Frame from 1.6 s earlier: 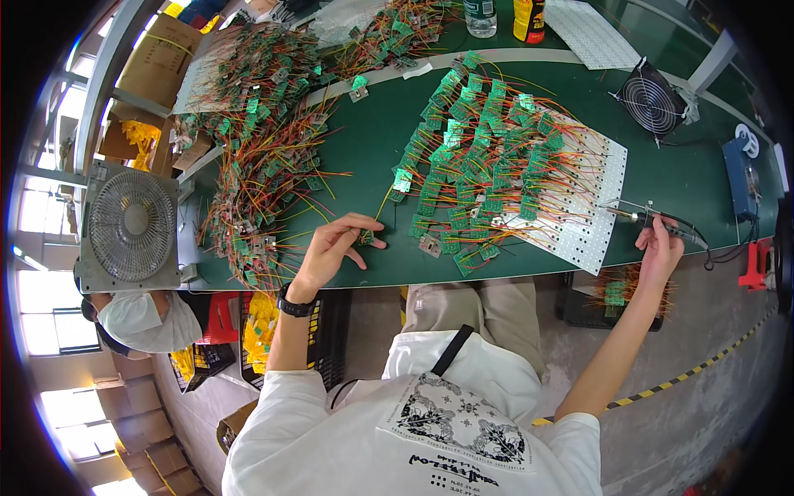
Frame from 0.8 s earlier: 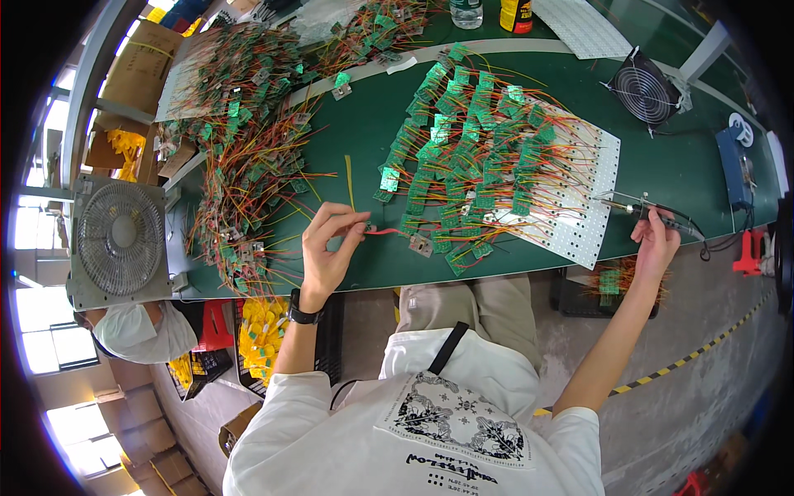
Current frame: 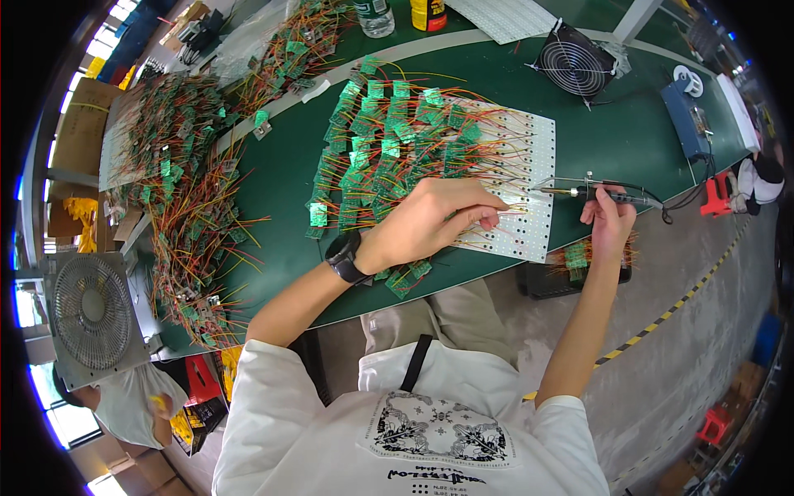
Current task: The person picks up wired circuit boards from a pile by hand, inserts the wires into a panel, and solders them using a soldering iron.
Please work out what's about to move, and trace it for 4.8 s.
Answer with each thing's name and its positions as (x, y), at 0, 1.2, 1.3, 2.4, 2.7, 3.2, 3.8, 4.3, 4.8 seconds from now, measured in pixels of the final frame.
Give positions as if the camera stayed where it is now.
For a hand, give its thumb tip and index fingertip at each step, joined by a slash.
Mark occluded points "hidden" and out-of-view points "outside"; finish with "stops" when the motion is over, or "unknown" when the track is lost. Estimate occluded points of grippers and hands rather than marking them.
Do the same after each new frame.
left hand: (492, 216)/(495, 209) (505, 228)/(501, 223) (503, 227)/(501, 222) (502, 227)/(500, 223) (502, 227)/(500, 223) (503, 226)/(501, 223) (508, 251)/(499, 236) (512, 246)/(518, 237) (502, 231)/(504, 225)
right hand: (602, 188)/(597, 182) (597, 202)/(593, 195) stops

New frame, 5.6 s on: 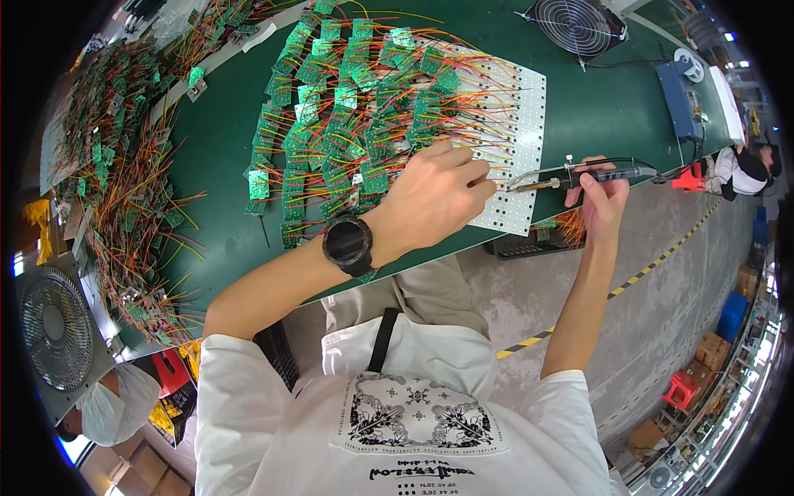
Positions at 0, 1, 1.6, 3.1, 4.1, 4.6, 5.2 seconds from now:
soldering iron: (589, 177) (595, 171) (567, 184) (566, 89) stops
white perforated panel with wired boards: (493, 138) (493, 138) (485, 133) (477, 96) stops
wired green circuit board: hidden hidden hidden hidden hidden (190, 233) (233, 247)
left hand: (479, 197)/(486, 189) (473, 237)/(491, 205) (366, 265)/(404, 234) (182, 219)/(171, 217) (171, 199)/(161, 194) (193, 243)/(185, 235) (222, 240)/(212, 236)
right hand: (584, 175)/(581, 163) (593, 168)/(589, 157) (560, 178)/(556, 168) (558, 85)/(552, 79) stops

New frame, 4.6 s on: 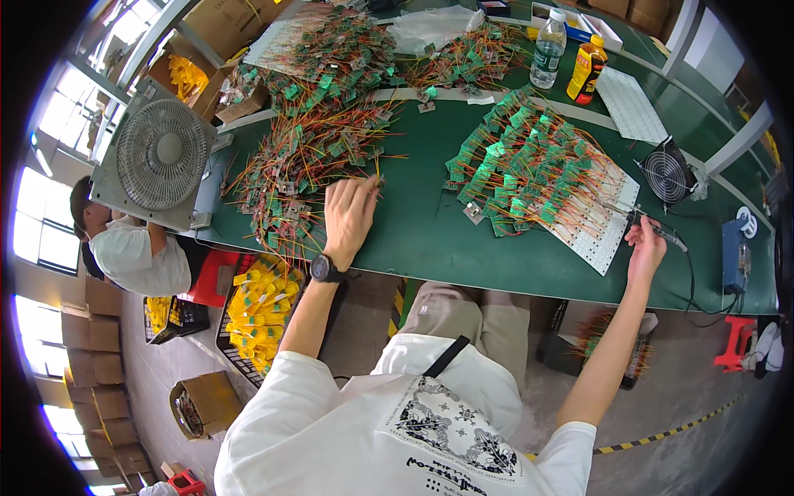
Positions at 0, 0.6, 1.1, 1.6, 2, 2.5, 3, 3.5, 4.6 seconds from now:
soldering iron: (649, 223) (650, 225) (650, 225) (651, 226) (654, 226) (652, 228) (653, 232) (649, 261) (651, 272)
wired green circuit board: (378, 184) (393, 218) (387, 242) (382, 252) (474, 233) hidden hidden hidden hidden
left hand: (373, 192)/(375, 182) (389, 207)/(382, 200) (385, 232)/(366, 201) (381, 239)/(376, 207) (483, 210)/(483, 212) (586, 232)/(585, 230) (578, 238)/(578, 233) stops

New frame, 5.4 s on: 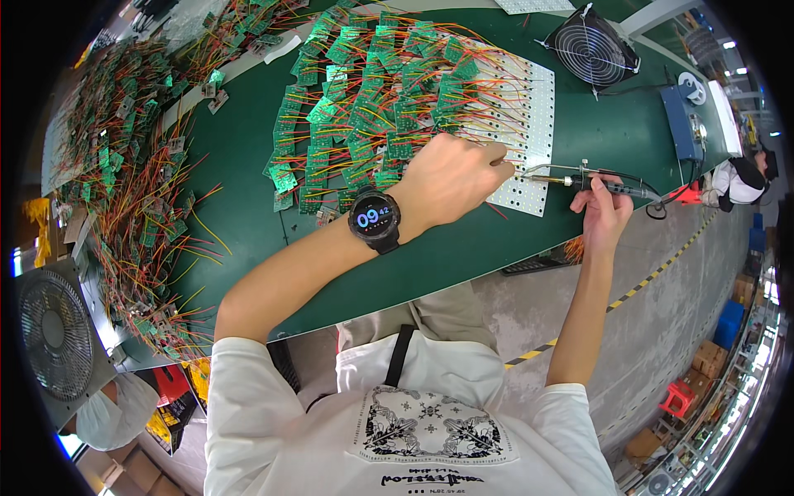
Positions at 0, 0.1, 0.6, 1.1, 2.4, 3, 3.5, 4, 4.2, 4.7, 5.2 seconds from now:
left hand: (494, 178)/(487, 174) (494, 178)/(486, 174) (497, 178)/(489, 172) (502, 209)/(494, 187) (496, 183)/(495, 177) (496, 185)/(494, 178) (496, 184)/(495, 178) (513, 203)/(511, 188) (364, 214)/(367, 196) (191, 215)/(191, 198) (219, 198)/(194, 211)

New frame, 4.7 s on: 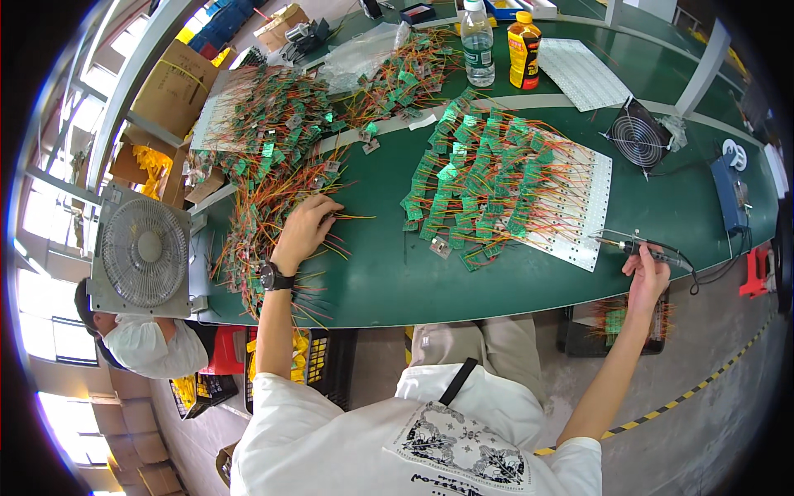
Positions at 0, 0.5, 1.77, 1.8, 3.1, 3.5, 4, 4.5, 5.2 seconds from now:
wired green circuit board: hidden (337, 216) (370, 197) (368, 186) hidden hidden hidden hidden hidden
wired green circuit board: hidden hidden hidden hidden hidden hidden (336, 202) (331, 202) (393, 203)
left hand: (333, 218)/(336, 206) (361, 212)/(339, 214) (357, 189)/(366, 185) (357, 182)/(364, 180) (324, 211)/(325, 206) (328, 193)/(324, 187) (333, 172)/(326, 166) (344, 183)/(339, 175) (397, 198)/(394, 194)

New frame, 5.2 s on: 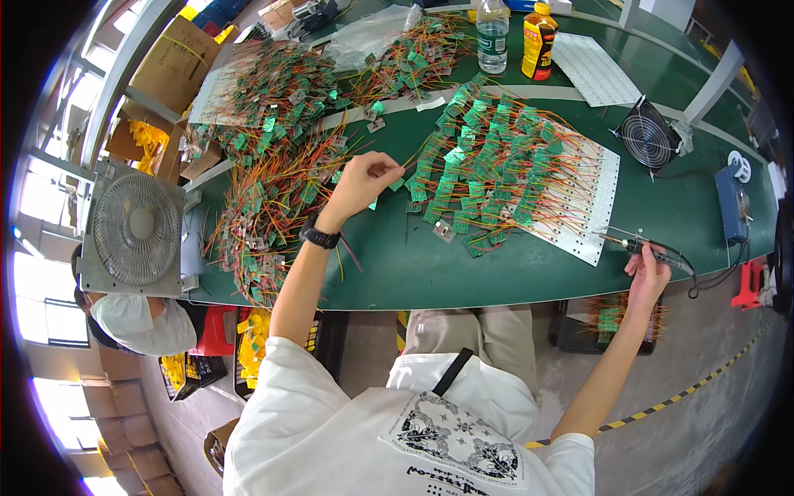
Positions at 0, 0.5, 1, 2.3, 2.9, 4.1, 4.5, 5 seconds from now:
wired green circuit board: (396, 184) (473, 211) hidden hidden hidden hidden hidden hidden
left hand: (401, 178)/(397, 175) (505, 217)/(502, 214) (570, 237)/(570, 233) (556, 246)/(554, 241) (558, 245)/(556, 240) stops

